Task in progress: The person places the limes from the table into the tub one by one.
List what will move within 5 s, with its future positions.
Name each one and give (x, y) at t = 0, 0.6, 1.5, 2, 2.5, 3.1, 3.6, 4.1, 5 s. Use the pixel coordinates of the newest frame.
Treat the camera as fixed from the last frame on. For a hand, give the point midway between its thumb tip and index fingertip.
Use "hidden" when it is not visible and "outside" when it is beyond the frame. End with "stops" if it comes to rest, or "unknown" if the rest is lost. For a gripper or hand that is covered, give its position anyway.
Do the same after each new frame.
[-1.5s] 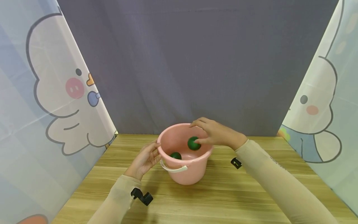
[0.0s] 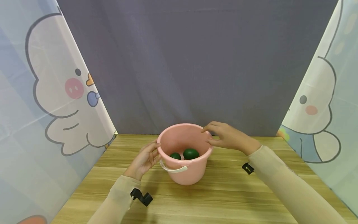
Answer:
right hand: (205, 139) (210, 140) (217, 142) (221, 144) (226, 148) (231, 151) (236, 153) (241, 158) (248, 162)

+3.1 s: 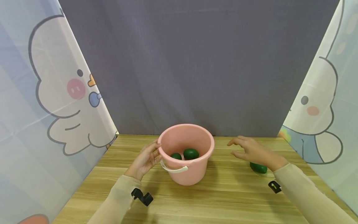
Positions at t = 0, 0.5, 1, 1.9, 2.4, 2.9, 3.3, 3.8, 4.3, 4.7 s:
right hand: (232, 152) (236, 154) (241, 158) (248, 162) (252, 164) (256, 165) stops

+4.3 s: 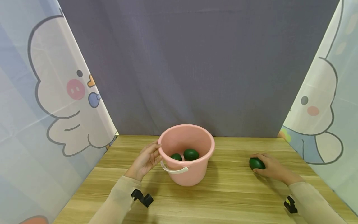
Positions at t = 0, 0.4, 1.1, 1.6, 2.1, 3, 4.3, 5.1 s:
dark green lime: (257, 164) (257, 164) (253, 161) (251, 159) (248, 157) (244, 154) (238, 149) (234, 148)
right hand: (255, 167) (254, 167) (250, 164) (248, 162) (246, 160) (241, 157) (236, 152) (231, 151)

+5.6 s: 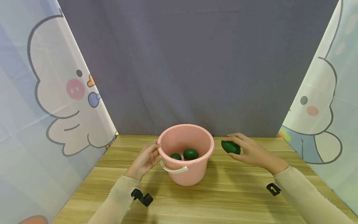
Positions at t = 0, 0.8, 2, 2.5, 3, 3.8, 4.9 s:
dark green lime: (231, 147) (228, 144) (222, 139) (218, 137) (214, 135) (207, 133) (198, 136)
right hand: (229, 150) (225, 146) (218, 141) (215, 139) (210, 137) (203, 135) (193, 139)

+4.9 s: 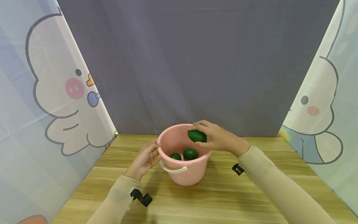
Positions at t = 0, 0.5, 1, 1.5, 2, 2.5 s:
dark green lime: (197, 136) (185, 155) stops
right hand: (193, 139) (191, 139) (194, 139) (198, 140) (201, 141) (208, 142)

